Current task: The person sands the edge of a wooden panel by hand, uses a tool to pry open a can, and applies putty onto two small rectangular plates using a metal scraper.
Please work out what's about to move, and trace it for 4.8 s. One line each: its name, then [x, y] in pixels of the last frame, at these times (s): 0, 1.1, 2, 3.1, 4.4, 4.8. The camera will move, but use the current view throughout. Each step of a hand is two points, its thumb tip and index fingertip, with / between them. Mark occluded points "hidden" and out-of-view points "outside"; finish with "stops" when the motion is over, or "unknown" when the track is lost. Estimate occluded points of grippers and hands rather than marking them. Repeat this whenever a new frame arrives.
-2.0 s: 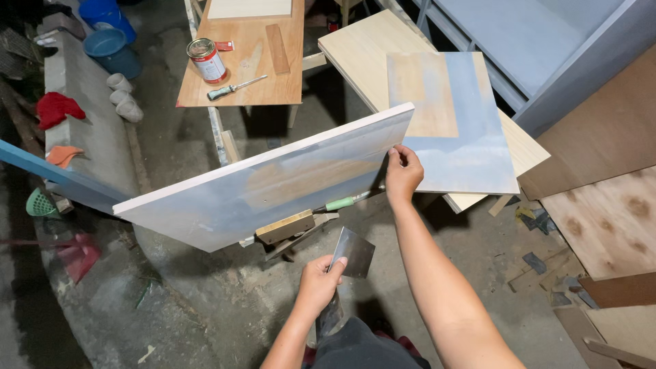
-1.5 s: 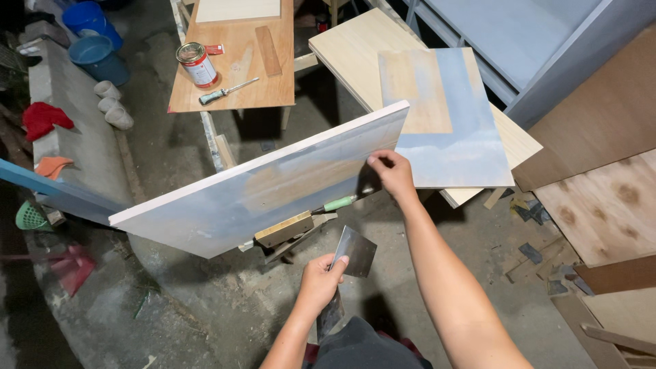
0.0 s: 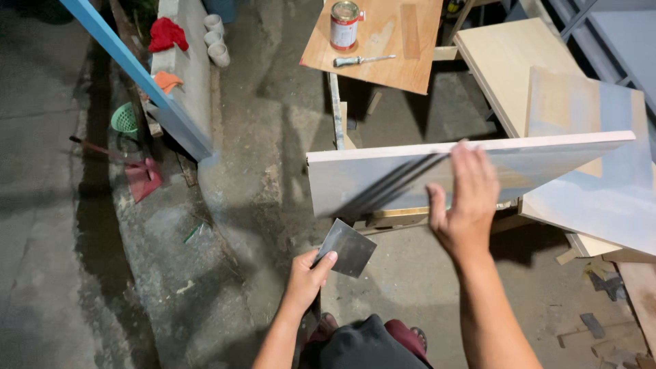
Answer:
square metal scraper plate: [346, 248] [404, 250] [491, 222] [570, 150] [509, 213] [498, 232]
square metal scraper plate: [316, 305] [361, 302] [451, 282] [492, 239] [450, 254] [426, 267]
left hand: [334, 254]/[318, 274] [390, 252]/[371, 267] [479, 229]/[469, 243] [505, 188]/[492, 139] [490, 218]/[505, 217] [475, 231]/[472, 233]
right hand: [431, 183]/[456, 149] [429, 171]/[441, 135] [563, 198]/[555, 182] [565, 172]/[573, 142] [539, 219]/[522, 206] [498, 161]/[526, 131]

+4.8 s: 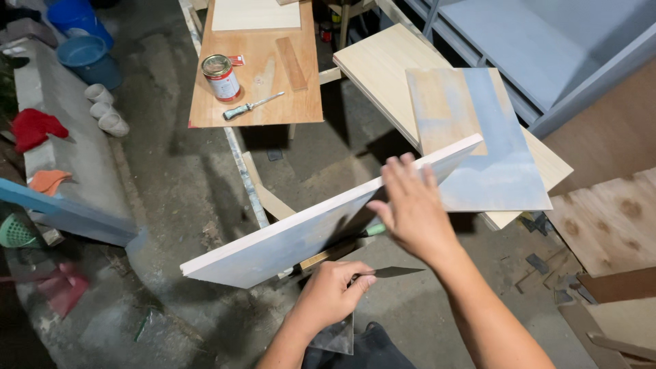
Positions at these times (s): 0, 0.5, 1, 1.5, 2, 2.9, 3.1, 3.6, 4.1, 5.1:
square metal scraper plate: [392, 272] [375, 259] [371, 267] [325, 225] [498, 147] [341, 275] [324, 291] [269, 307] [149, 327] [186, 252]
square metal scraper plate: [336, 335] [326, 337] [313, 331] [314, 326] [337, 326] outside outside outside outside [119, 345]
left hand: [371, 279]/[371, 279] [353, 271]/[350, 280] [359, 271]/[355, 287] [348, 265]/[354, 280] [371, 266]/[378, 255] [336, 293]/[328, 321] [317, 312]/[308, 344] [262, 333]/[253, 362] [138, 358]/outside [160, 271]/[154, 293]
right hand: [369, 205]/[384, 167] [446, 168]/[453, 154] [377, 291]/[362, 272] [347, 231]/[320, 220] [511, 165]/[502, 139] [334, 224]/[338, 189] [322, 227]/[310, 198] [267, 264]/[263, 217] [155, 330]/[136, 310] [237, 272]/[234, 244]

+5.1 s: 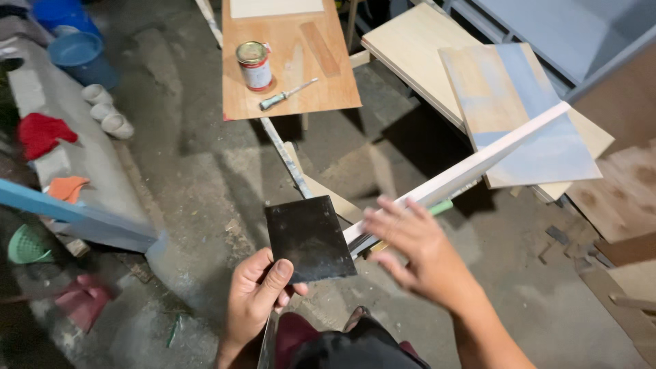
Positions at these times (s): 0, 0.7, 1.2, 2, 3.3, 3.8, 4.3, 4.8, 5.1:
square metal scraper plate: [310, 240] [326, 172] [349, 194] [401, 212] [374, 170] [267, 129] [326, 133] [328, 111] [323, 109]
square metal scraper plate: [266, 340] [242, 226] [260, 216] [298, 210] [288, 195] [188, 132] [201, 131] [227, 98] [230, 88]
left hand: [289, 261]/[284, 285] [298, 189]/[289, 199] [319, 199]/[306, 205] [365, 199]/[388, 206] [352, 169]/[326, 172] [242, 118]/[225, 124] [229, 100]/[224, 114] [229, 88]/[232, 93] [224, 75]/[230, 74]
right hand: [370, 256]/[361, 228] [483, 169]/[495, 152] [399, 224]/[404, 210] [397, 222]/[394, 218] [407, 204]/[405, 201] [269, 135]/[293, 113] [333, 134]/[339, 133] [323, 116]/[333, 117] [317, 114]/[339, 118]

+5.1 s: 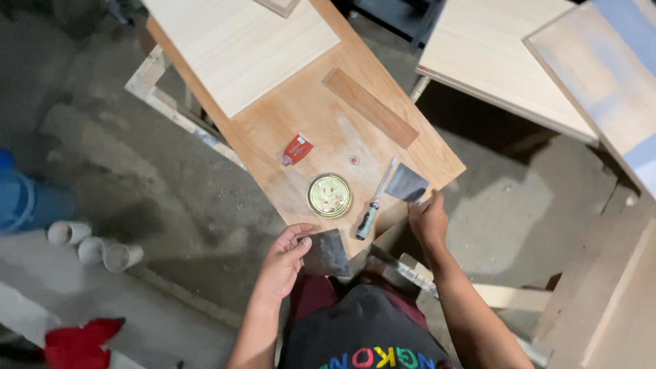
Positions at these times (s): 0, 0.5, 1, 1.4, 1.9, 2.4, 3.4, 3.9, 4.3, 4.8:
square metal scraper plate: [326, 253] [277, 242] [291, 235] [289, 236] [289, 236] [275, 235] [292, 233] [294, 233] [298, 234] [297, 220]
green and black handled screwdriver: [376, 202] [376, 202] [376, 202] [376, 202] [376, 202] [381, 202] [381, 258] [387, 254] [380, 257] [390, 268]
left hand: [307, 240]/[308, 229] [300, 219]/[312, 182] [323, 223]/[330, 174] [321, 220]/[328, 179] [325, 224]/[329, 180] [315, 226]/[319, 169] [325, 223]/[337, 178] [328, 224]/[338, 181] [328, 223]/[337, 181] [329, 192]/[336, 169]
right hand: [413, 203]/[436, 191] [314, 225]/[331, 178] [319, 227]/[332, 184] [327, 228]/[330, 186] [323, 228]/[329, 180] [366, 217]/[388, 208] [384, 279]/[391, 268] [392, 273]/[397, 262] [381, 276]/[387, 270] [392, 289]/[401, 277]

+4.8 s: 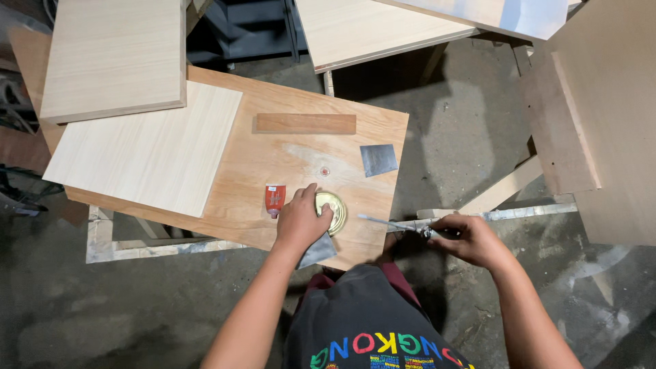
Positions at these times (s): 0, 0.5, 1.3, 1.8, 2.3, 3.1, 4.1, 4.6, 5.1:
square metal scraper plate: [318, 251] [316, 265] [328, 249] [329, 248] [322, 243] [240, 224] [271, 229] [288, 226] [277, 213]
red and white putty can: [329, 214] [332, 216] [330, 199] [329, 196] [328, 191] [305, 197] stops
round gold can lid: [329, 211] [333, 211] [328, 192] [328, 192] [327, 190] [249, 192] [241, 190] stops
green and black handled screwdriver: [416, 230] [406, 239] [400, 217] [393, 213] [391, 225] [365, 203] [375, 199] [352, 190] [336, 192]
left hand: [326, 209]/[316, 188] [338, 238]/[320, 193] [343, 215]/[308, 178] [343, 214]/[308, 179] [340, 213]/[311, 184] [231, 195]/[264, 188] [262, 188]/[272, 202] [283, 213]/[277, 204] [263, 203]/[265, 203]
right hand: [431, 243]/[430, 229] [420, 250]/[418, 236] [417, 231]/[413, 215] [408, 229]/[408, 218] [403, 237]/[401, 227] [368, 214]/[373, 204] [395, 218]/[392, 197] [369, 196]/[364, 180] [346, 196]/[348, 201]

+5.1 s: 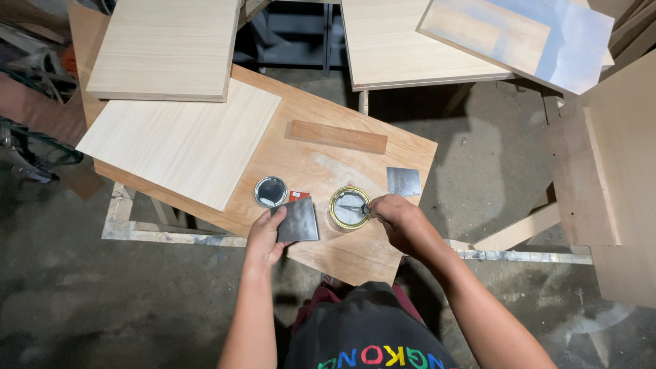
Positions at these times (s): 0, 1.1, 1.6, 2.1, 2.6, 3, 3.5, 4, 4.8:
square metal scraper plate: [297, 220] [308, 218] [329, 214] [330, 212] [333, 212] [333, 211] [335, 215] [335, 212] [337, 217]
green and black handled screwdriver: [366, 210] [401, 200] [420, 201] [410, 219] [408, 222] [407, 228] [412, 227] [409, 232] [407, 235]
left hand: [286, 208]/[287, 208] [306, 207]/[303, 203] [327, 202]/[324, 197] [326, 200]/[322, 194] [330, 198]/[326, 191] [329, 198]/[326, 190] [332, 202]/[329, 195] [330, 199]/[328, 194] [334, 204]/[331, 199]
right hand: [375, 216]/[376, 220] [425, 199]/[430, 181] [451, 201]/[462, 182] [435, 229]/[425, 214] [429, 234]/[421, 222] [427, 243]/[422, 231] [432, 238]/[429, 238] [429, 249]/[418, 230] [421, 252]/[412, 233]

